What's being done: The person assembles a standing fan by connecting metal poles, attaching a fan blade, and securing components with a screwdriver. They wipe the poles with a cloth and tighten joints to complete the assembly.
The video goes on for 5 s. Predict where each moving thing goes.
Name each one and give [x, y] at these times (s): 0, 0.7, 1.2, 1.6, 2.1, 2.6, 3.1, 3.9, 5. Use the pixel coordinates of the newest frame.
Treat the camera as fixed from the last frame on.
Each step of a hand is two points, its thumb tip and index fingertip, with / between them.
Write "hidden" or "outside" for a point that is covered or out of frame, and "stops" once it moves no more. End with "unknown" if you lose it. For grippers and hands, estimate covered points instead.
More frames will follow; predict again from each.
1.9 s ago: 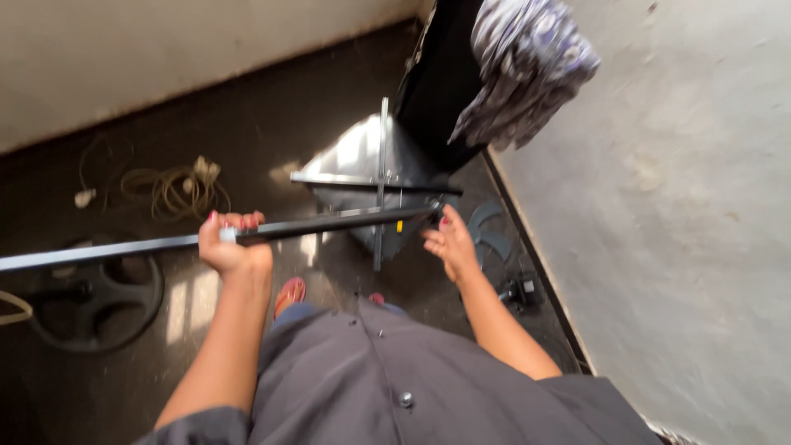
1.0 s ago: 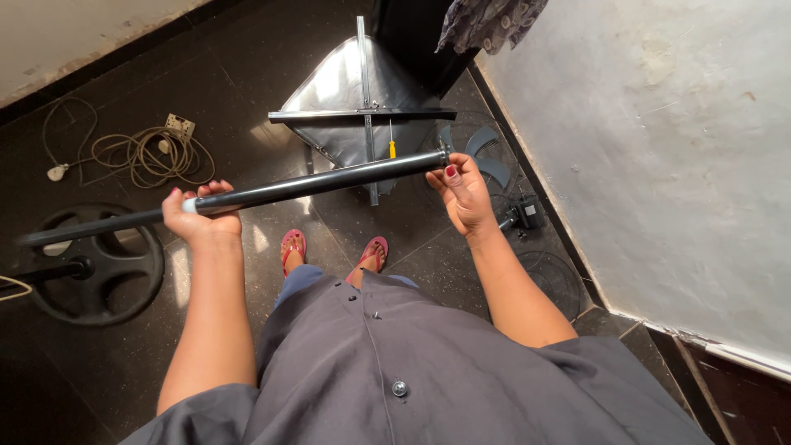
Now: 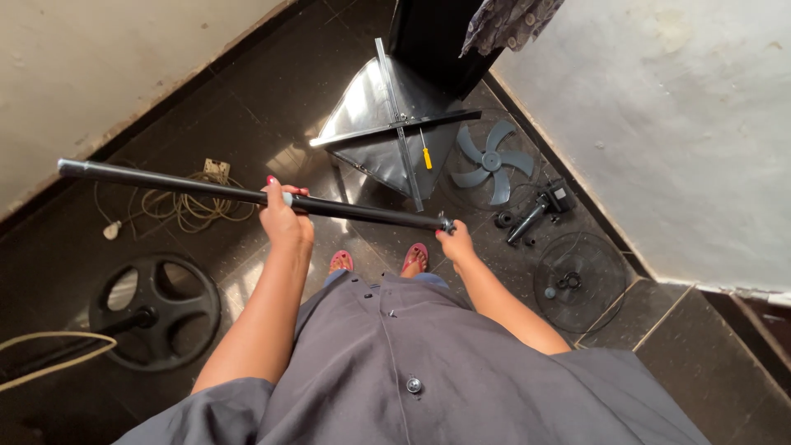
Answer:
thick black outer pole with white collar and flange: [365, 214] [415, 192] [413, 90] [402, 68] [398, 54] [413, 60] [453, 111] [461, 132] [536, 129]
thin dark metal inner pole: [173, 183] [454, 132] outside hidden hidden hidden hidden hidden [337, 156]
left hand: [270, 181]/[276, 186] [429, 191]/[415, 171] [342, 201]/[338, 207] [332, 226]/[328, 228] [344, 147]/[346, 152] [366, 136]/[368, 124] [377, 124]/[381, 107] [349, 131]/[351, 125] [259, 142]/[268, 152]
right hand: [436, 230]/[453, 218] [402, 215]/[401, 198] [409, 86]/[417, 72] [398, 70]/[402, 55] [396, 59]/[402, 42] [409, 66]/[415, 52] [441, 88]/[449, 77] [494, 124]/[496, 111] [587, 112]/[580, 112]

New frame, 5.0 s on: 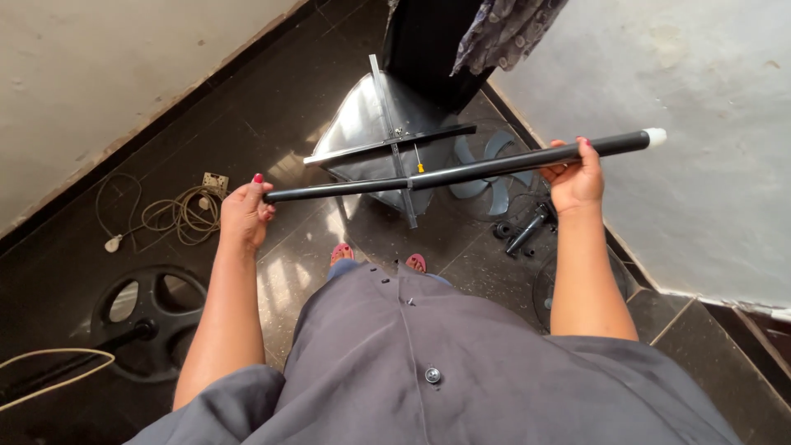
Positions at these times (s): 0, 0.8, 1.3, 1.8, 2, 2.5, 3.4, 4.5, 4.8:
thick black outer pole with white collar and flange: [534, 159] [521, 191] [531, 196] [519, 206] [517, 211] [502, 212] [406, 216] [389, 231] [379, 243]
thin dark metal inner pole: [336, 189] [315, 181] [380, 116] [420, 143] [404, 177] [402, 180] [381, 148] [363, 148] [375, 138]
left hand: [259, 180]/[268, 189] [215, 182]/[217, 174] [337, 202]/[348, 188] [395, 220]/[415, 203] [409, 210]/[423, 204] [409, 212]/[417, 207] [391, 235]/[382, 212] [368, 252]/[365, 217] [374, 246]/[376, 213]
right hand: [584, 144]/[578, 142] [573, 191]/[551, 186] [566, 194]/[549, 187] [566, 202]/[546, 199] [562, 206]/[543, 204] [556, 202]/[537, 201] [418, 201]/[430, 195] [416, 249]/[431, 215] [377, 296]/[379, 254]

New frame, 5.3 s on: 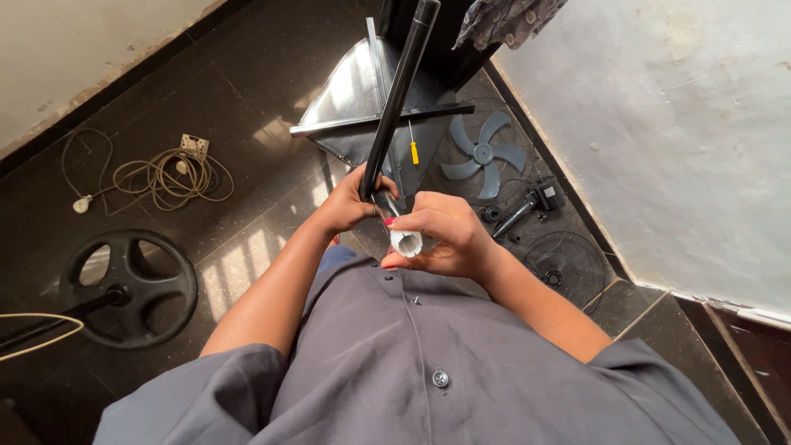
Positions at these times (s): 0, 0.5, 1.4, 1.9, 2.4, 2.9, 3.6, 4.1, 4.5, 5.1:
thick black outer pole with white collar and flange: [391, 211] [395, 195] [388, 189] [349, 124] [282, 146] [316, 158] [319, 163] [337, 166] [401, 167] [413, 171]
thin dark metal inner pole: [397, 99] [391, 93] [441, 110] [521, 125] [484, 140] [465, 152] [506, 182] [509, 190] [479, 172] hidden
left hand: [383, 215]/[387, 179] [382, 209]/[382, 177] [393, 203]/[390, 169] [361, 156]/[343, 127] [273, 129]/[286, 134] [293, 145]/[307, 145] [298, 154]/[316, 154] [324, 151]/[336, 153] [376, 152]/[389, 155] [392, 154]/[408, 159]
right hand: [387, 272]/[394, 227] [420, 231]/[430, 182] [402, 161]/[402, 169] [476, 136]/[472, 138] [498, 192]/[486, 150] [521, 218]/[514, 178] [584, 215]/[562, 184] [558, 213]/[541, 186] [462, 171]/[480, 154] [476, 186]/[474, 146]

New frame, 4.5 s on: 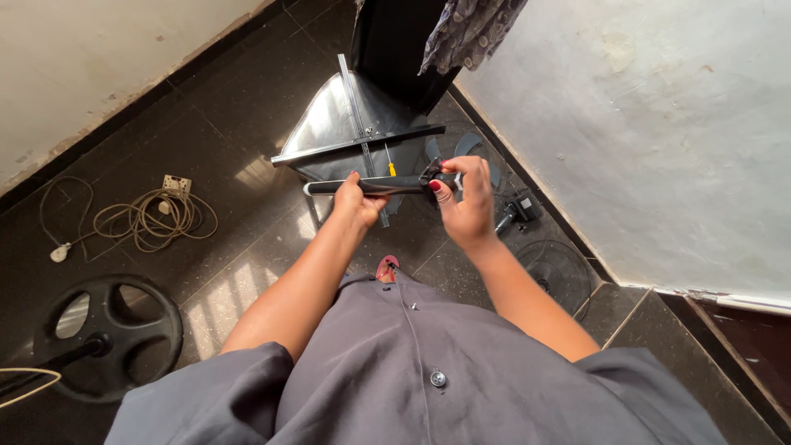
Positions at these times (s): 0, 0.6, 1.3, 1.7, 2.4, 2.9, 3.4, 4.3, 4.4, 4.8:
thick black outer pole with white collar and flange: [377, 185] [389, 188] [419, 184] [465, 188] [482, 187] [415, 223] [394, 204] [503, 243] [510, 256] [535, 318]
left hand: [354, 174]/[368, 176] [369, 175]/[386, 179] [388, 170]/[412, 184] [345, 190]/[355, 196] [365, 191]/[374, 196] [349, 186]/[354, 190] [288, 170]/[308, 172] [461, 251]/[469, 219] [476, 271]/[486, 233] [516, 318]/[542, 290]
right hand: [429, 182]/[445, 165] [442, 194]/[438, 158] [464, 194]/[480, 204] [546, 193]/[543, 204] [515, 184]/[529, 188] [445, 259]/[473, 248] [469, 248]/[472, 225] [553, 241]/[540, 239] [548, 247]/[536, 245] [521, 258]/[509, 257]

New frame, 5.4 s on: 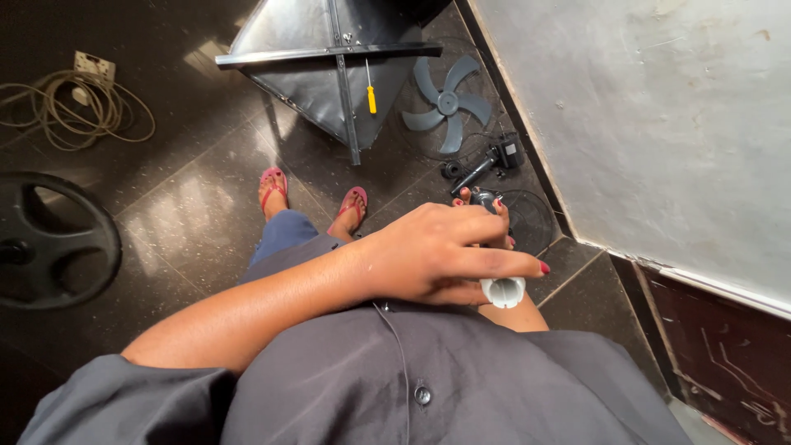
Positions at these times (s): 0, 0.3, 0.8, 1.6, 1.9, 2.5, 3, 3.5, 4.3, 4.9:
thick black outer pole with white collar and flange: [501, 284] [495, 288] [469, 258] [601, 151] [615, 157] [629, 109] [619, 125] [615, 115] [566, 120] [518, 107]
thin dark metal inner pole: hidden hidden hidden hidden hidden hidden hidden [356, 94] [316, 80] [272, 118]
left hand: [501, 299]/[540, 274] [490, 302]/[536, 277] [463, 287]/[497, 240] [326, 28]/[352, 53] [359, 37]/[374, 60] [366, 76]/[391, 81] [381, 91]/[390, 88] [354, 87]/[363, 96] [252, 66]/[255, 56] [336, 127]/[339, 80]
right hand: [490, 199]/[469, 196] [483, 191]/[457, 189] [478, 187]/[451, 183] outside [748, 178]/[785, 130] outside outside outside [738, 133]/[735, 131] [687, 90]/[700, 93]

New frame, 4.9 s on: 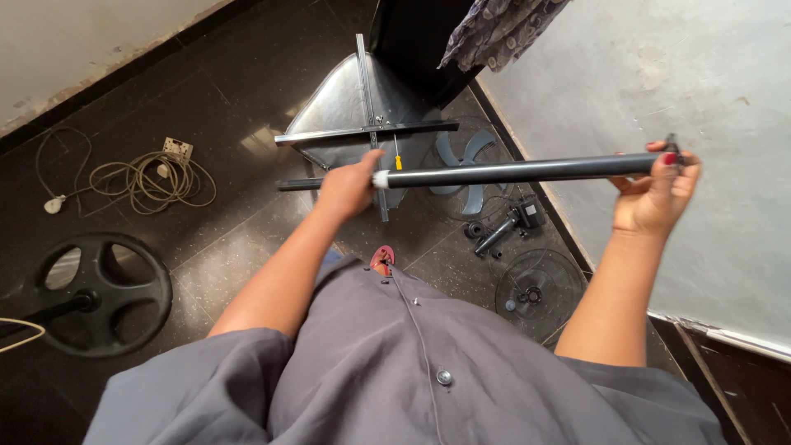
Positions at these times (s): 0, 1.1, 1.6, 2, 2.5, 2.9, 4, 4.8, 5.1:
thick black outer pole with white collar and flange: [525, 171] [534, 180] [537, 183] [465, 200] [437, 215] [435, 171] [485, 230] [485, 223] [459, 219]
thin dark metal inner pole: [324, 183] [324, 213] [337, 231] [292, 216] [299, 125] [363, 74] [621, 233] [520, 217] [490, 213]
left hand: [374, 189]/[378, 153] [405, 210]/[390, 197] [424, 226]/[406, 213] [378, 221]/[363, 211] [384, 171]/[390, 156] [402, 149]/[434, 130] [547, 244]/[551, 225] [496, 226]/[488, 221] [468, 222]/[462, 217]
right hand: [665, 153]/[681, 156] [491, 165]/[481, 175] [493, 172]/[489, 181] [412, 230]/[425, 197] [378, 192]/[384, 171] [405, 151]/[428, 122] [556, 230]/[554, 230] [496, 250]/[494, 247] [486, 252]/[488, 251]

